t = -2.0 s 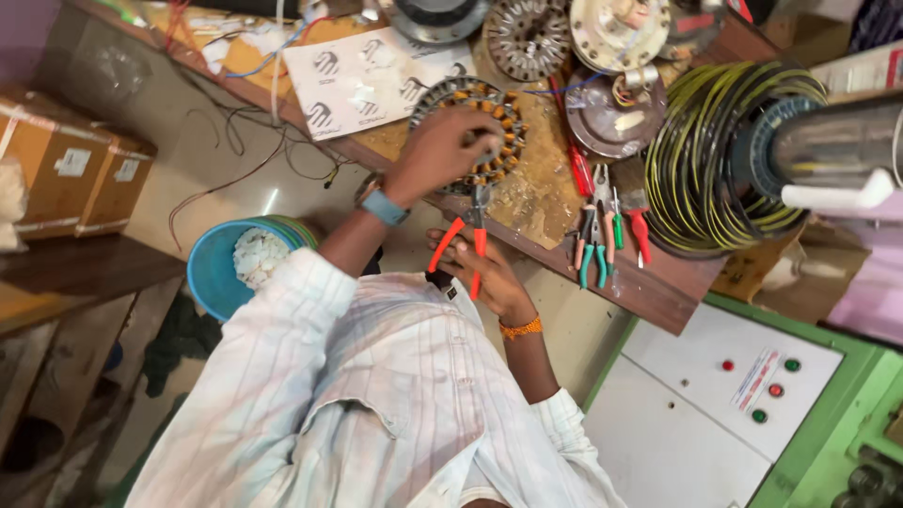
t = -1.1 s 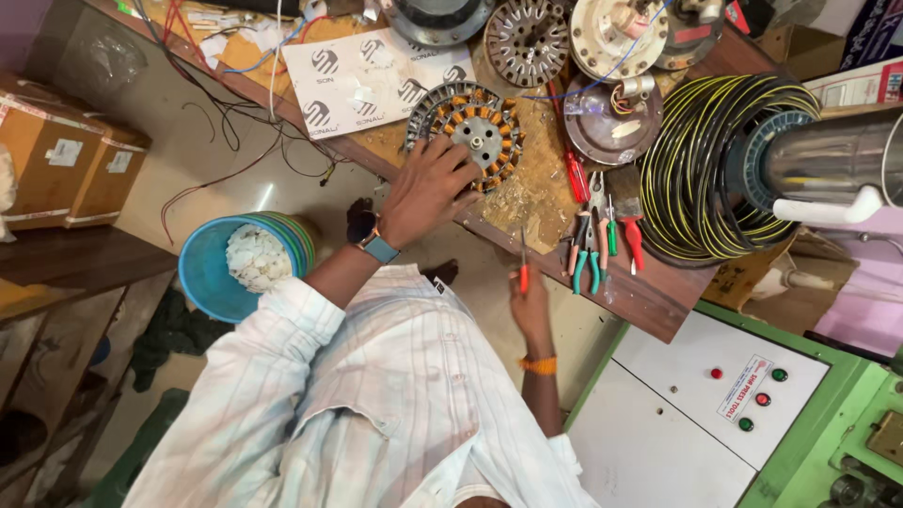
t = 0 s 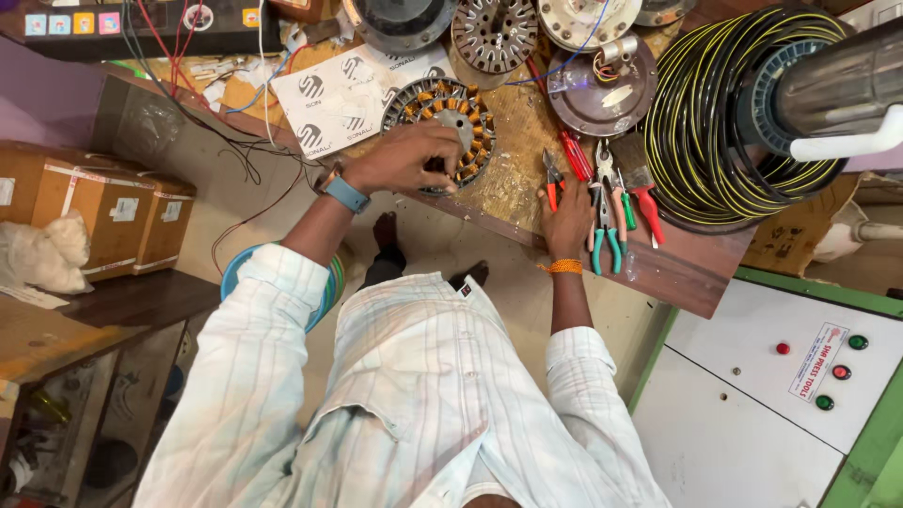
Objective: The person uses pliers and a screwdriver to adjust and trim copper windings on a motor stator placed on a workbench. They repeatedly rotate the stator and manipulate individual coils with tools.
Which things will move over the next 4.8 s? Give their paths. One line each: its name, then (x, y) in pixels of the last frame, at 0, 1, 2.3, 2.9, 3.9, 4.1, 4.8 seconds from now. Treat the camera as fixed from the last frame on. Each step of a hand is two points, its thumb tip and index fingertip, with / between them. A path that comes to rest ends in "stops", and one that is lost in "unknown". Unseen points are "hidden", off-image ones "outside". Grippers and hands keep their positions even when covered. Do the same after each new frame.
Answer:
copper-wound motor stator: (449, 131) (448, 127) (445, 137) (467, 152) (449, 121) (450, 126) (460, 131)
green-handled screwdriver: (626, 205) (626, 205) (626, 205) (626, 205) (627, 194) (600, 208) (524, 201)
left hand: (451, 191)/(439, 174) (470, 179)/(467, 67) (336, 137)/(365, 124) (426, 111)/(421, 96) (437, 102)/(424, 70) (438, 110)/(440, 75) (456, 102)/(447, 77)
right hand: (541, 193)/(568, 174) (544, 181)/(547, 169) (450, 146)/(453, 130) (647, 269)/(641, 274) (625, 204)/(636, 186) (608, 216)/(609, 198) (514, 202)/(520, 186)

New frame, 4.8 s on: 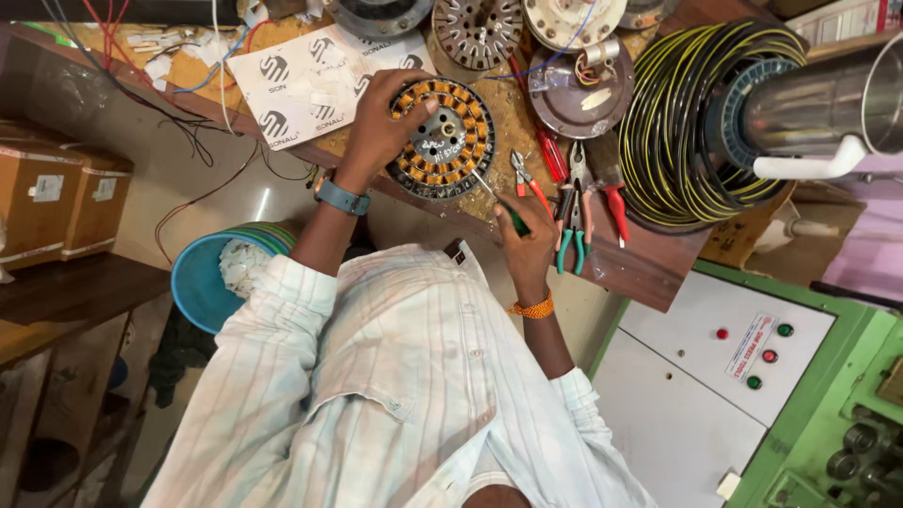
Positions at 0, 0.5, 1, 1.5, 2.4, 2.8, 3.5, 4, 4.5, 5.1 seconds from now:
copper-wound motor stator: (439, 134) (431, 133) (429, 138) (430, 137) (431, 135) (424, 144) stops
green-handled screwdriver: (505, 206) (491, 199) (477, 191) (494, 196) (502, 202) (492, 205) (460, 202) (460, 188) (487, 219) (475, 206)
left hand: (435, 104)/(426, 78) (431, 110)/(425, 73) (429, 119)/(424, 82) (423, 110)/(408, 75) (449, 107)/(437, 68) (441, 113)/(435, 97) (452, 127)/(444, 109) (451, 133)/(445, 118) (454, 139)/(453, 122) (455, 133)/(457, 105)
right hand: (495, 207)/(501, 191) (481, 194)/(486, 181) (468, 197)/(473, 181) (500, 209)/(504, 201) (497, 200)/(500, 183) (486, 207)/(490, 189) (460, 199)/(461, 188) (462, 186)/(467, 188) (480, 220)/(481, 208) (467, 205)/(470, 194)

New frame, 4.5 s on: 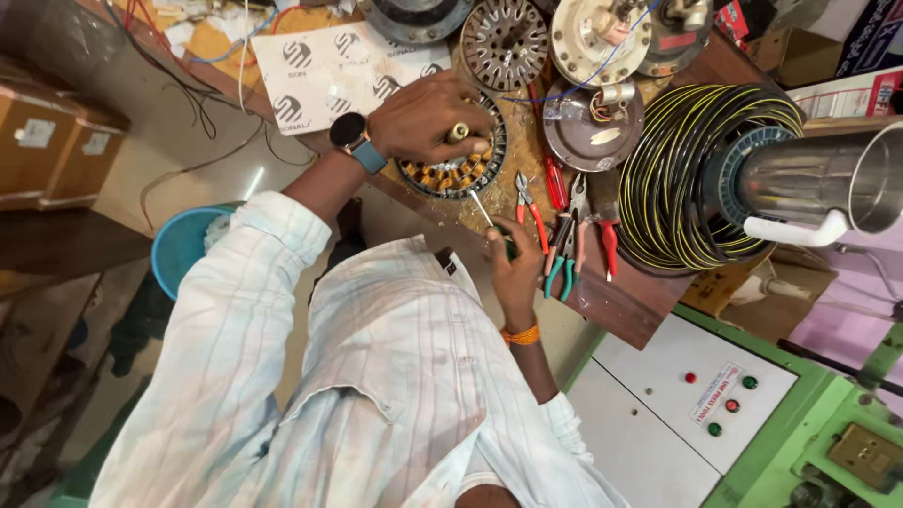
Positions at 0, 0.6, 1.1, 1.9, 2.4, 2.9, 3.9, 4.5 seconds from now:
copper-wound motor stator: (450, 145) (451, 147) (448, 153) (476, 150) (472, 146) (459, 148) (480, 138) (468, 132)
green-handled screwdriver: (498, 230) (487, 215) (478, 220) (505, 228) (504, 220) (484, 212) (522, 210) (495, 196)
left hand: (483, 147)/(483, 130) (485, 141)/(490, 114) (481, 157)/(484, 141) (507, 134)/(499, 116) (505, 139)/(499, 117) (496, 149)/(494, 127) (506, 136)/(505, 104) (498, 114)/(500, 96)
right hand: (492, 229)/(494, 218) (479, 212)/(484, 203) (466, 212)/(476, 209) (502, 225)/(504, 218) (498, 225)/(506, 217) (479, 214)/(483, 207) (514, 208)/(515, 197) (484, 188)/(490, 182)

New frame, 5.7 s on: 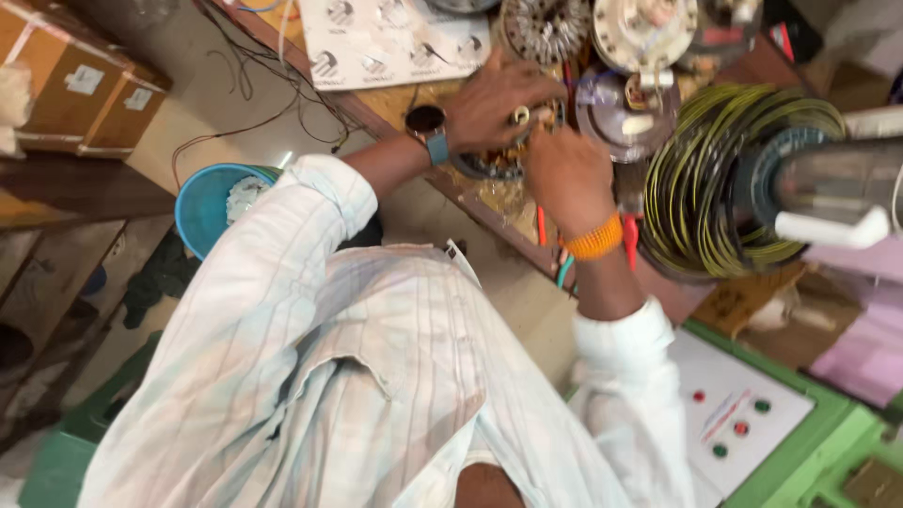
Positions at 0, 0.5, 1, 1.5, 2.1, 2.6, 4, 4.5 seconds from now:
copper-wound motor stator: (505, 130) (513, 138) (514, 139) (514, 143) (518, 143) (521, 144) (516, 155) (521, 154)
left hand: (544, 122)/(562, 92) (549, 141)/(571, 114) (540, 118)/(550, 96) (540, 121)/(549, 103) (552, 133)/(563, 116) (552, 155)/(561, 142) (545, 138)/(544, 123) (528, 155)/(546, 120)
right hand: (532, 160)/(543, 169) (534, 220)/(541, 208) (532, 217)/(539, 206) (529, 203)/(526, 203) (528, 171)/(559, 181) (544, 223)/(549, 212) (530, 216)/(535, 208) (521, 211)/(527, 206)

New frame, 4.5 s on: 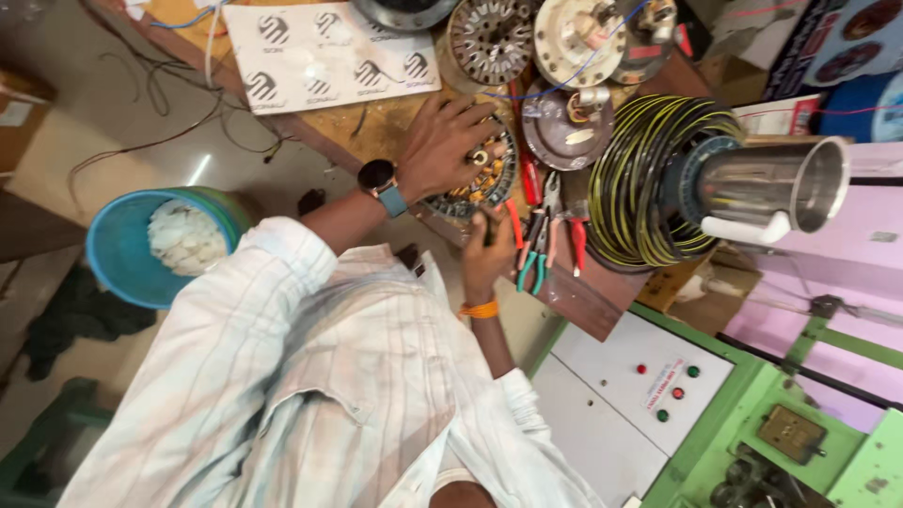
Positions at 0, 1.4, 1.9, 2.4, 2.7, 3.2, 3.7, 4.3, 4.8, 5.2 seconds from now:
green-handled screwdriver: (487, 222) (492, 233) (475, 225) (478, 225) (482, 217) (499, 228) (501, 228) (502, 228) (514, 224) (495, 199)
left hand: (478, 164)/(493, 129) (500, 143)/(503, 130) (498, 139)/(500, 128) (493, 145)/(501, 125) (495, 152)/(495, 138) (499, 153)/(509, 133) (483, 169)/(513, 149) (481, 160)/(509, 145) stops
right hand: (474, 218)/(480, 212) (488, 223)/(488, 216) (472, 218)/(477, 211) (471, 215)/(484, 207) (472, 209)/(479, 202) (485, 210)/(499, 192) (496, 200)/(512, 211) (497, 223)/(498, 212) (505, 218)/(505, 208) (489, 194)/(494, 189)

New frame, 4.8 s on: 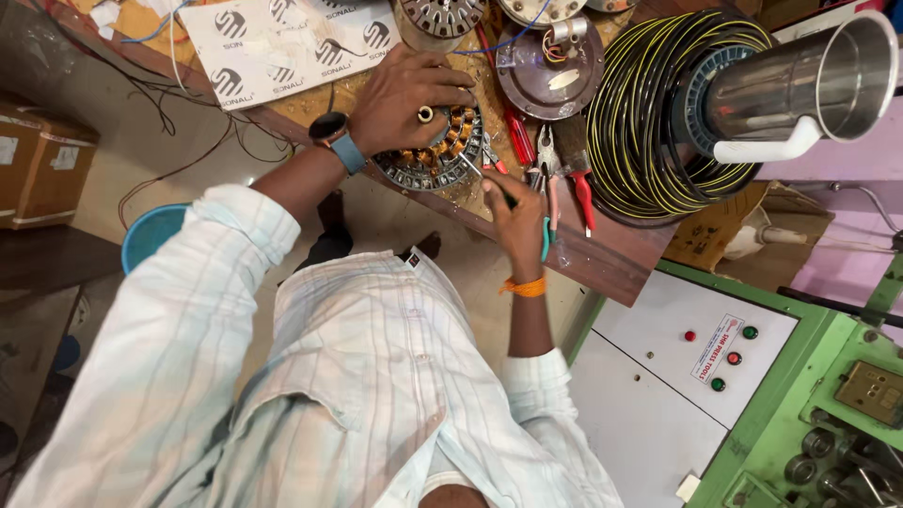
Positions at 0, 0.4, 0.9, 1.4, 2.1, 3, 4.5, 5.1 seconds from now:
copper-wound motor stator: (430, 128) (426, 125) (435, 129) (428, 131) (421, 118) (446, 135) (419, 104) (427, 116)
green-handled screwdriver: (495, 188) (480, 165) (489, 198) (483, 184) hidden (517, 189) (463, 170) (480, 178)
left hand: (439, 119)/(468, 101) (436, 122)/(466, 105) (444, 119)/(472, 104) (439, 115)/(469, 98) (444, 108)/(467, 79) (476, 115)/(477, 99) (449, 83)/(457, 66) (449, 97)/(459, 79)
right hand: (484, 183)/(484, 171) (472, 160)/(478, 154) (482, 193)/(484, 185) (470, 172)/(475, 166) (448, 139)/(456, 136) (529, 183)/(527, 171) (454, 161)/(459, 154) (466, 152)/(479, 123)

